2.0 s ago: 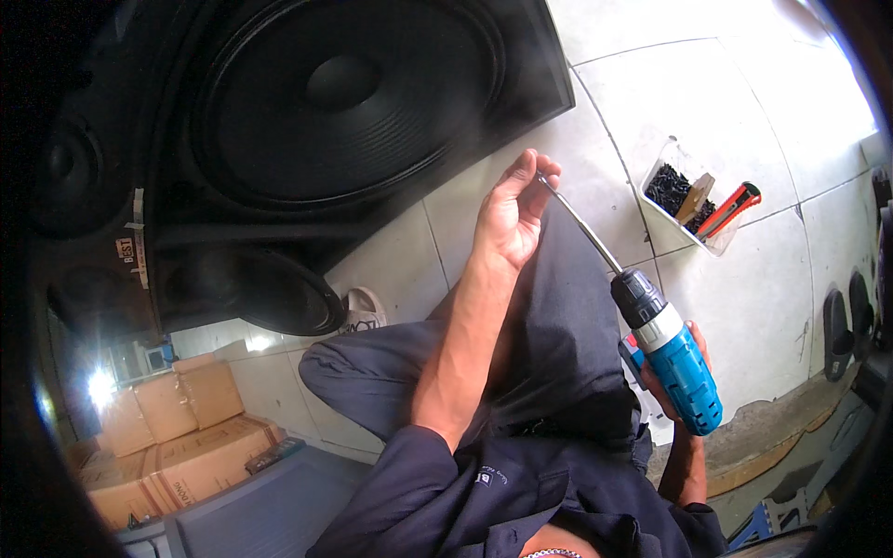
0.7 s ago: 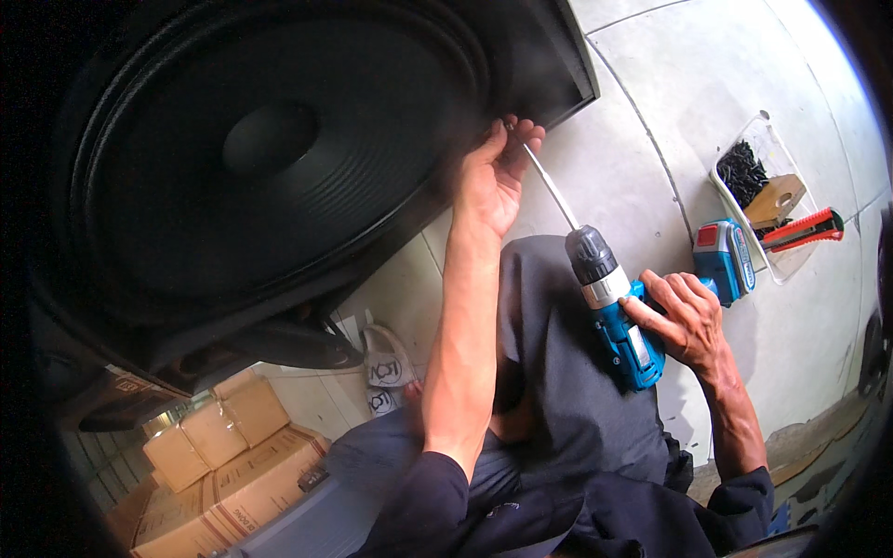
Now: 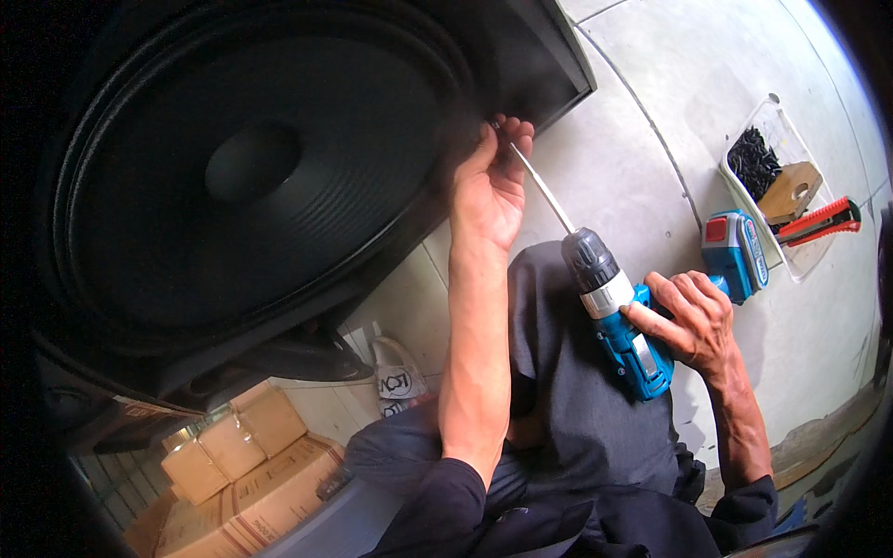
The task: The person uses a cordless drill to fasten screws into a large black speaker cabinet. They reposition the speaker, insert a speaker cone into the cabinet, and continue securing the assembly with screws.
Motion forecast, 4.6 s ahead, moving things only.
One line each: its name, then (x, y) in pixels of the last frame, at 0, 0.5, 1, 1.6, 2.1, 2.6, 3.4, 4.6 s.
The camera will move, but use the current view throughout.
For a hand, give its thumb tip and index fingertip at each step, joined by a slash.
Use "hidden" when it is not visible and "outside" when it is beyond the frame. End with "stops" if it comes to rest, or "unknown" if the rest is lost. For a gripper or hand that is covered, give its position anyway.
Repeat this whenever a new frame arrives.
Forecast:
blue cordless drill: (614, 310) (611, 311) (611, 306) (608, 304) (606, 304) (603, 302) (597, 296) (651, 387)
left hand: (482, 130)/(498, 124) (648, 373)/(596, 373) (661, 363)/(606, 368) (659, 360)/(608, 363) (657, 359)/(605, 362) (653, 354)/(605, 357) (645, 344)/(600, 354) (501, 306)/(528, 301)
right hand: (650, 312)/(618, 303) (645, 316)/(620, 301) (645, 313)/(618, 298) (644, 312)/(616, 297) (639, 312)/(611, 295) (638, 312)/(611, 293) (631, 308)/(605, 288) (675, 382)/(669, 376)

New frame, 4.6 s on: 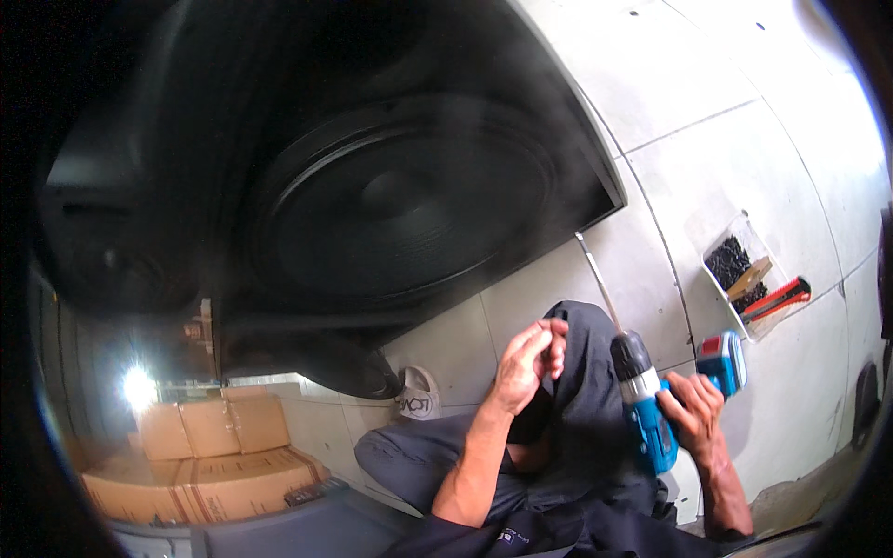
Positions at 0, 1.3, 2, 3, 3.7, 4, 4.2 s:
blue cordless drill: (643, 402) (651, 461) (573, 467) (554, 486) (547, 481) stops
black screw: hidden (421, 148) (399, 125) (402, 134) stops
left hand: (548, 330)/(565, 331) (396, 147)/(441, 139) (391, 137)/(434, 126) (391, 145)/(433, 140) (389, 141)/(439, 133) stops
right hand: (661, 402)/(657, 389) (637, 462)/(682, 421) (569, 472)/(607, 425) (562, 474)/(585, 443) (562, 470)/(587, 434) (561, 471)/(582, 438) (561, 466)/(579, 432)

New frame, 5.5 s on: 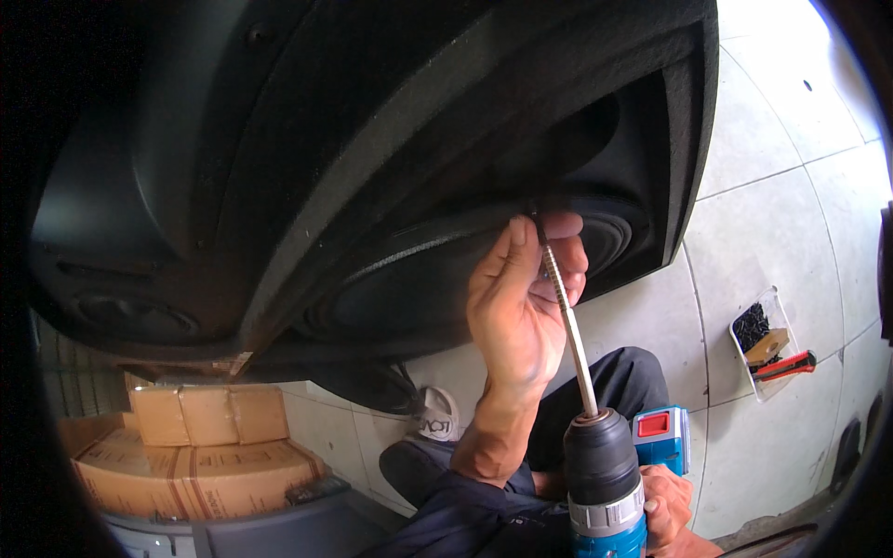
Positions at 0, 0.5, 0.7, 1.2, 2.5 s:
blue cordless drill: (608, 520) (603, 518) (609, 510) (606, 511) (646, 543)
left hand: (508, 227)/(564, 223) (632, 543)/(639, 511) (644, 532)/(641, 514) (640, 515)/(625, 524) (515, 383)/(512, 378)
right hand: (635, 508)/(632, 487) (637, 502)/(621, 484) (627, 499)/(631, 487) (630, 493)/(626, 478) (637, 525)/(674, 529)

